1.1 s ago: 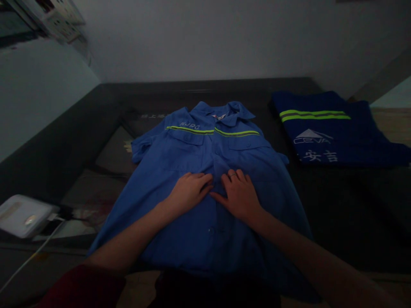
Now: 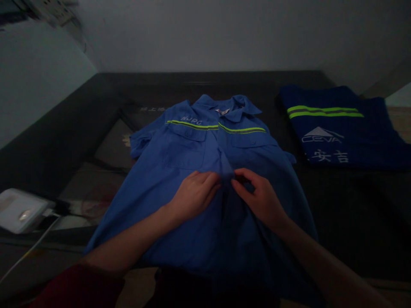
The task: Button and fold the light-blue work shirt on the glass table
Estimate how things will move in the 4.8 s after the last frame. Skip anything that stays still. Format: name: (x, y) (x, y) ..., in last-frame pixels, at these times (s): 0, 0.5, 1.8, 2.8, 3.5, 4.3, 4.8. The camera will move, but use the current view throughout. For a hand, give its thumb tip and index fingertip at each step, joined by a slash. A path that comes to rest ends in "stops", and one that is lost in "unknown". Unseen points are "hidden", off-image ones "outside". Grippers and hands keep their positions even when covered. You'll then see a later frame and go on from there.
left hand: (218, 186)/(217, 187) (219, 189)/(218, 189) (220, 187)/(217, 188) (218, 185)/(219, 185) (217, 188)/(222, 189) (219, 193)/(215, 195) (217, 188)/(216, 193)
right hand: (233, 181)/(228, 179) (228, 187)/(223, 183) (227, 187)/(220, 183) (228, 187)/(225, 188) (226, 189)/(226, 191) (223, 191)/(223, 195) (223, 190)/(225, 192)

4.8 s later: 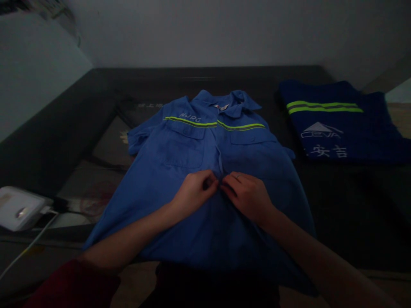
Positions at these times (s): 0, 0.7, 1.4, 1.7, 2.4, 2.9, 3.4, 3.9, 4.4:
left hand: (216, 183)/(215, 189) (217, 182)/(213, 186) (217, 181)/(211, 191) (219, 183)/(211, 191) (219, 183)/(211, 190) (220, 186)/(212, 190) (219, 189)/(215, 189) (219, 187)/(215, 189) (210, 169)/(209, 171)
right hand: (222, 185)/(225, 188) (223, 186)/(223, 190) (223, 185)/(222, 184) (224, 185)/(224, 186) (224, 184)/(226, 188) (223, 182)/(227, 186) (223, 181)/(228, 186) (221, 181)/(227, 187) (242, 169)/(240, 167)

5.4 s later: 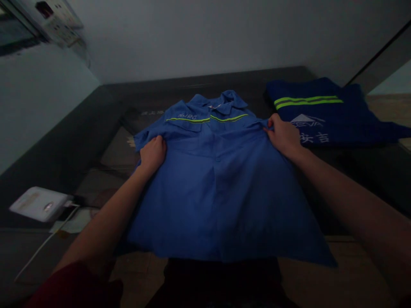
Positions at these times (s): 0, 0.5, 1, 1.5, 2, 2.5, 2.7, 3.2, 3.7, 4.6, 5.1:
light-blue work shirt: (213, 175) (213, 168) (210, 168) (211, 166) (211, 165) (211, 165) (211, 165) (211, 164) stops
left hand: (164, 141)/(163, 143) (169, 124)/(168, 125) (192, 137)/(192, 141) (210, 164)/(212, 163) (216, 168)/(215, 165) (218, 170)/(215, 168) (218, 170)/(216, 169) (220, 164)/(219, 163) (217, 163)/(216, 165) stops
right hand: (264, 127)/(268, 125) (262, 102)/(260, 101) (241, 137)/(239, 134) (210, 176)/(220, 166) (223, 169)/(222, 167) (229, 165)/(224, 164) (229, 165)/(222, 163) (228, 161)/(222, 158) stops

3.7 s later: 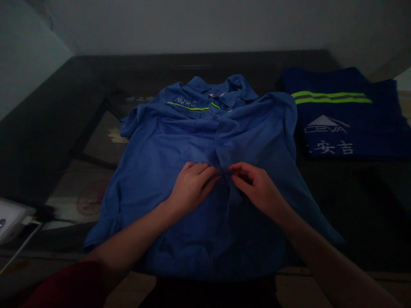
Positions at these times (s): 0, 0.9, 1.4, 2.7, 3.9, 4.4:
left hand: (218, 178)/(217, 178) (217, 178)/(218, 178) (218, 179)/(220, 178) (216, 179)/(219, 178) (218, 181)/(212, 188) (217, 179)/(212, 188)
right hand: (231, 177)/(224, 173) (228, 177)/(223, 172) (230, 178)/(222, 174) (228, 178)/(223, 178) (226, 181)/(224, 187) (227, 181)/(226, 187)

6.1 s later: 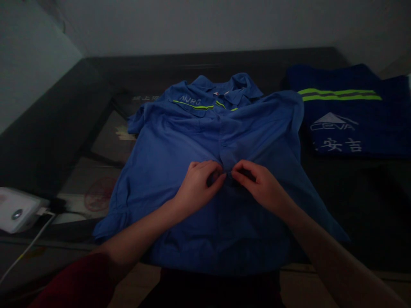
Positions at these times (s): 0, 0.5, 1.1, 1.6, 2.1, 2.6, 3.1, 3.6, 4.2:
left hand: (223, 176)/(221, 177) (223, 173)/(218, 179) (223, 172)/(224, 176) (224, 175)/(223, 179) (224, 175)/(223, 179) (228, 187)/(223, 192) (228, 227)/(225, 219) stops
right hand: (231, 172)/(232, 178) (233, 172)/(234, 175) (233, 172)/(232, 175) (234, 172)/(232, 174) (225, 245)/(225, 229) (241, 211)/(242, 212) (240, 188)/(241, 188) (246, 212)/(244, 200) (249, 199)/(254, 197)

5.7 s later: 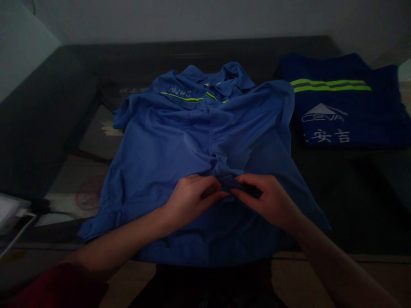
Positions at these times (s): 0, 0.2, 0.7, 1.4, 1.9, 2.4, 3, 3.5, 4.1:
left hand: (227, 193)/(218, 193) (226, 193)/(218, 195) (224, 193)/(222, 197) (220, 192)/(219, 197) (220, 190)/(219, 195) (220, 194)/(222, 198) stops
right hand: (230, 191)/(230, 195) (231, 192)/(230, 196) (229, 193)/(229, 193) (234, 189)/(224, 188) (231, 195)/(228, 192) (230, 189)/(229, 189) (230, 196)/(234, 195) stops

